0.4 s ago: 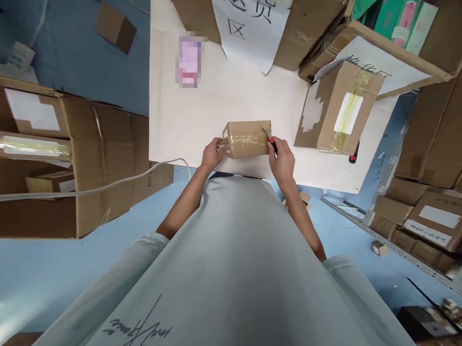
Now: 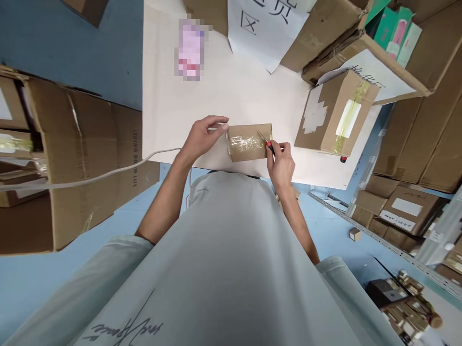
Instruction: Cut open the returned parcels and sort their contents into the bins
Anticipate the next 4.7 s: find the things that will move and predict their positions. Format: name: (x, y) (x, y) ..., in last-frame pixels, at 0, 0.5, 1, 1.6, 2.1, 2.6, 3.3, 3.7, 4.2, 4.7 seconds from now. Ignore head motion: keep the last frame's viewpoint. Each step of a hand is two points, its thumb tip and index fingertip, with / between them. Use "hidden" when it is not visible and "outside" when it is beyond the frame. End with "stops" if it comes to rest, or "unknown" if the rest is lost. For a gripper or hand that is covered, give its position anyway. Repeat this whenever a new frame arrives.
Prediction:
red and black utility knife: (270, 146) (239, 157) (236, 158) (234, 169) (236, 160) (233, 166) (237, 163) (232, 164) (281, 166) (273, 156)
left hand: (226, 127)/(228, 122) (237, 132)/(235, 128) (238, 134)/(238, 130) (237, 135)/(237, 131) (237, 134)/(237, 130) (237, 137)/(237, 133) (239, 136)/(238, 132) (240, 138)/(236, 133) (261, 143)/(262, 138) (271, 147)/(271, 146)
right hand: (269, 147)/(267, 141) (236, 161)/(237, 147) (233, 159)/(236, 147) (231, 173)/(232, 164) (232, 160)/(233, 149) (237, 175)/(237, 167) (238, 167)/(235, 155) (238, 173)/(234, 162) (282, 169)/(278, 159) (272, 161)/(276, 146)

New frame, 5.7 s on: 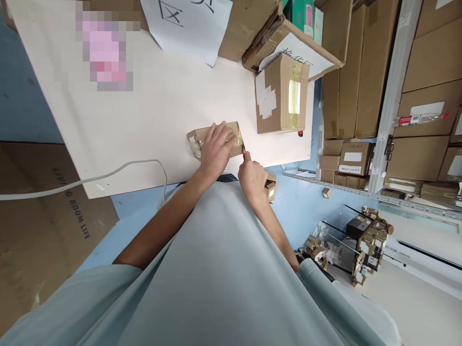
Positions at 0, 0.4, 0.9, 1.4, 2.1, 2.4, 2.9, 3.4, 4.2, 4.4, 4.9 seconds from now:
small taped cardboard box: (215, 140) (215, 139) (215, 140) (202, 142) (211, 140) (226, 139) (226, 138) (225, 138) (227, 139) (232, 141) (236, 143)
red and black utility knife: (245, 155) (242, 152) (242, 148) (255, 146) (245, 149) (258, 148) (221, 143) (214, 142) (235, 139) (249, 138) (260, 145)
left hand: (236, 140)/(244, 140) (239, 141)/(242, 138) (236, 140)/(242, 138) (217, 146)/(221, 142) (195, 150)/(177, 135) (209, 147)/(203, 140) (206, 148)/(200, 139) (206, 146)/(201, 139) (205, 149)/(200, 139) (209, 149)/(206, 139) (213, 147)/(211, 139)
right hand: (248, 164)/(248, 154) (244, 157)/(245, 144) (247, 159)/(246, 146) (254, 148)/(253, 139) (242, 138)/(239, 137) (256, 140)/(254, 138) (224, 145)/(222, 143) (220, 141)/(216, 139) (238, 140)/(233, 140) (255, 139)/(245, 139) (263, 146)/(255, 143)

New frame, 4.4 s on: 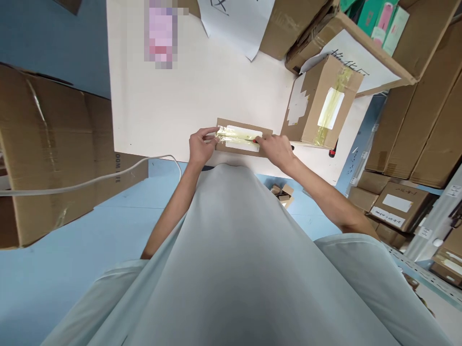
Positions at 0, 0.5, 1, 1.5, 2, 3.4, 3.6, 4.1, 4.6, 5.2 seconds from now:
small taped cardboard box: (244, 138) (247, 142) (223, 136) (227, 137) (225, 136) (233, 140) (233, 141) (233, 140) (234, 140) (240, 145)
red and black utility knife: (261, 141) (273, 151) (249, 147) (258, 153) (256, 153) (269, 162) (267, 160) (269, 162) (265, 159) (266, 163)
left hand: (218, 140)/(219, 130) (222, 139)/(223, 131) (202, 124)/(193, 122) (207, 124)/(198, 125) (205, 125)/(198, 123) (215, 130)/(207, 127) (215, 129)/(208, 128) (214, 129)/(209, 126) (217, 128)/(209, 126) (225, 132)/(216, 131)
right hand: (266, 143)/(258, 141) (275, 154)/(270, 149) (257, 153)/(247, 146) (267, 161)/(258, 152) (259, 157)/(253, 151) (279, 170)/(267, 159) (275, 168)/(265, 157) (277, 167)/(267, 158) (275, 167)/(264, 156) (275, 169)/(265, 161)

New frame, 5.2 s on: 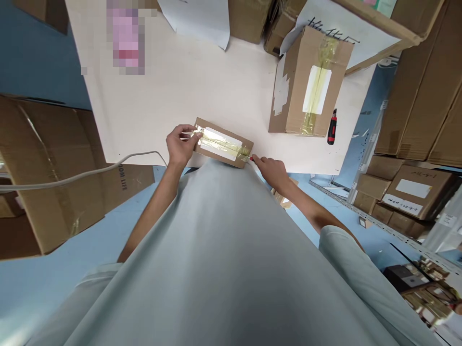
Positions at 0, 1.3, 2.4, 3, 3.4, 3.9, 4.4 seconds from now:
small taped cardboard box: (223, 143) (204, 132) (184, 131) (186, 134) (185, 131) (186, 131) (194, 137)
red and black utility knife: (254, 160) outside outside outside (110, 163) (113, 156) (168, 179)
left hand: (203, 132)/(195, 132) (179, 136)/(184, 132) (167, 121)/(169, 115) (166, 120)/(167, 115) (199, 135)/(209, 132) (204, 137)/(213, 137) (208, 141)/(213, 141)
right hand: (263, 165)/(253, 157) (186, 144)/(186, 133) (160, 147)/(175, 133) (170, 170)/(180, 156) (217, 156)/(227, 144) (216, 147)/(225, 133) (225, 166)/(228, 156)

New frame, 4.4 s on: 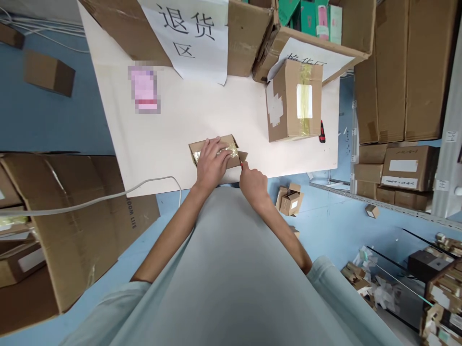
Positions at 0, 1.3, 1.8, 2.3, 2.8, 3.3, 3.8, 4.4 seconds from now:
small taped cardboard box: (216, 153) (191, 157) (227, 145) (226, 153) (227, 146) stops
red and black utility knife: (242, 165) (259, 160) stops
left hand: (228, 154)/(231, 153) (158, 167)/(155, 159) (200, 147)/(208, 156) (210, 165)/(206, 161) (213, 164)/(222, 149) (210, 160)/(214, 150) (208, 158)/(202, 142) (221, 147)/(213, 137)
right hand: (245, 172)/(245, 164) (223, 153)/(220, 150) (257, 150)/(254, 146) (248, 138)/(246, 132) (244, 128)/(244, 125) (246, 155)/(248, 144) (246, 165)/(251, 148) (247, 163)/(250, 146)

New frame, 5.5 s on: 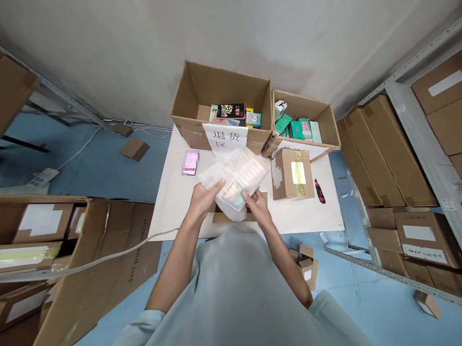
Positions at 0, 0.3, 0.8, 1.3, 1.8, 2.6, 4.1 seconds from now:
small taped cardboard box: (244, 210) (244, 210) (244, 210) (244, 210) (239, 202) (235, 169) (228, 169)
white translucent wrapping bag: (232, 183) (214, 186) (148, 207) (170, 216) (171, 211) (171, 211) (210, 190)
clear packet of pastel items: (237, 186) (206, 194) (127, 217) (160, 223) (164, 214) stops
left hand: (227, 180)/(224, 178) (207, 183)/(195, 178) (148, 207)/(146, 196) (172, 217)/(169, 210) (214, 202)/(208, 195) (211, 169)/(209, 164) (207, 190)/(205, 177)
right hand: (242, 192)/(245, 184) (226, 185)/(228, 182) (162, 203)/(166, 199) (176, 218)/(180, 214) (260, 200)/(271, 193) (259, 172)/(260, 170) (223, 190)/(220, 186)

